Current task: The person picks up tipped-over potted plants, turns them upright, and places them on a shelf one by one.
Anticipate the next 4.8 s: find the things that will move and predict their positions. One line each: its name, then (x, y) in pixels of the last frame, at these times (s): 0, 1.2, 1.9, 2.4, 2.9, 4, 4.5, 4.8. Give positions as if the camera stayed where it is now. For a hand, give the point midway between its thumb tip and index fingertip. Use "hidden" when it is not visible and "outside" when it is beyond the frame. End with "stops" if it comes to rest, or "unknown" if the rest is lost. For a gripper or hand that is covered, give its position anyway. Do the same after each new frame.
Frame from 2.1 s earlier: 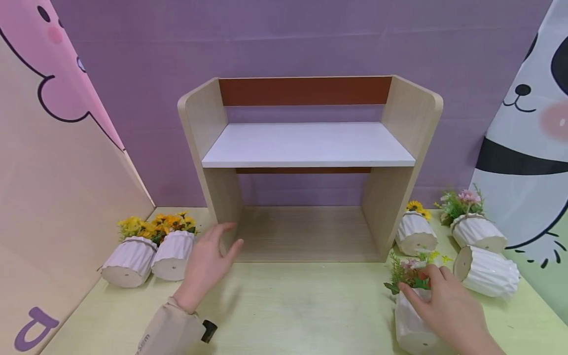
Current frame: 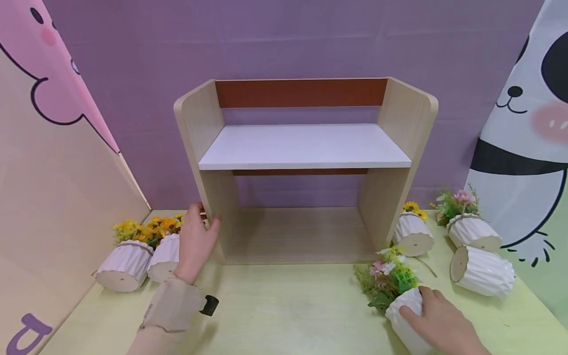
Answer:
white pot with pink, white and yellow flowers: (412, 320) (414, 309) (405, 303) (400, 299) (399, 298) (401, 302) stops
right hand: (398, 295) (394, 294) (394, 278) (391, 272) (389, 271) (396, 278) (404, 286) (404, 292)

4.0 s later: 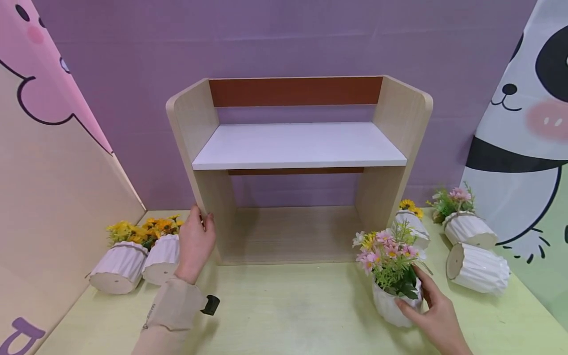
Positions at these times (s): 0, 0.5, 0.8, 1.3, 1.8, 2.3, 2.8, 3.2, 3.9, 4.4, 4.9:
white pot with pink, white and yellow flowers: (397, 301) (398, 303) (398, 304) (395, 297) (382, 274) (360, 248) (350, 227) (336, 208) (310, 164) (293, 144) (279, 139)
right hand: (393, 276) (400, 285) (401, 290) (394, 281) (382, 252) (361, 225) (352, 203) (338, 182) (309, 136) (289, 117) (273, 115)

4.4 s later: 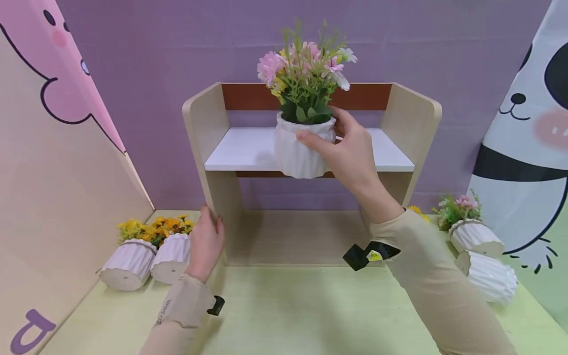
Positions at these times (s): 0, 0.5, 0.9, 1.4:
white pot with pink, white and yellow flowers: (304, 148) (290, 143) (281, 145) hidden
right hand: (301, 122) (285, 119) (277, 121) unknown

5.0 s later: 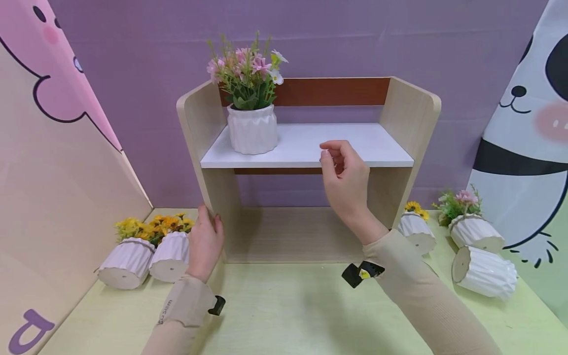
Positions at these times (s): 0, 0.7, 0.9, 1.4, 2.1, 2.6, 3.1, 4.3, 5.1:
right hand: (315, 151) (349, 186) (356, 193) (377, 215) (406, 231) (433, 239) (462, 250) unknown

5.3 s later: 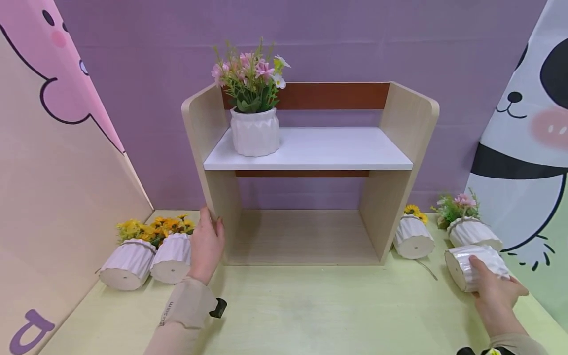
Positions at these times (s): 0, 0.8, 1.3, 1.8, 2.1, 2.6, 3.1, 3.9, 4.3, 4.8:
white pot with red succulent: (477, 268) (464, 266) (458, 265) (457, 262) (460, 258) (461, 247) (456, 231) (428, 203) (398, 187) (374, 167)
right hand: (477, 260) (464, 255) (457, 258) (456, 255) (457, 250) (457, 238) (455, 225) (431, 198) (403, 180) (377, 159)

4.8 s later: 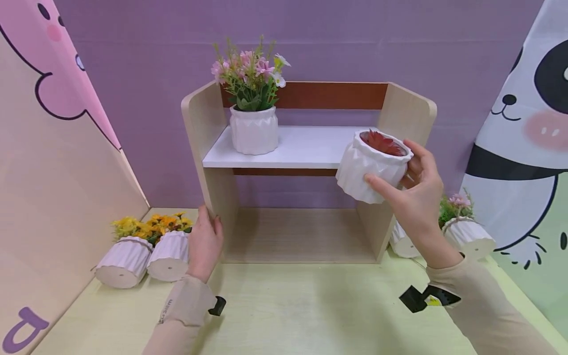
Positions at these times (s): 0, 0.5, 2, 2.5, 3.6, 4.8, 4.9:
white pot with red succulent: (373, 167) (366, 149) (316, 134) (309, 130) stops
right hand: (375, 159) (368, 137) (313, 123) (307, 120) (326, 138) (377, 168) (380, 171)

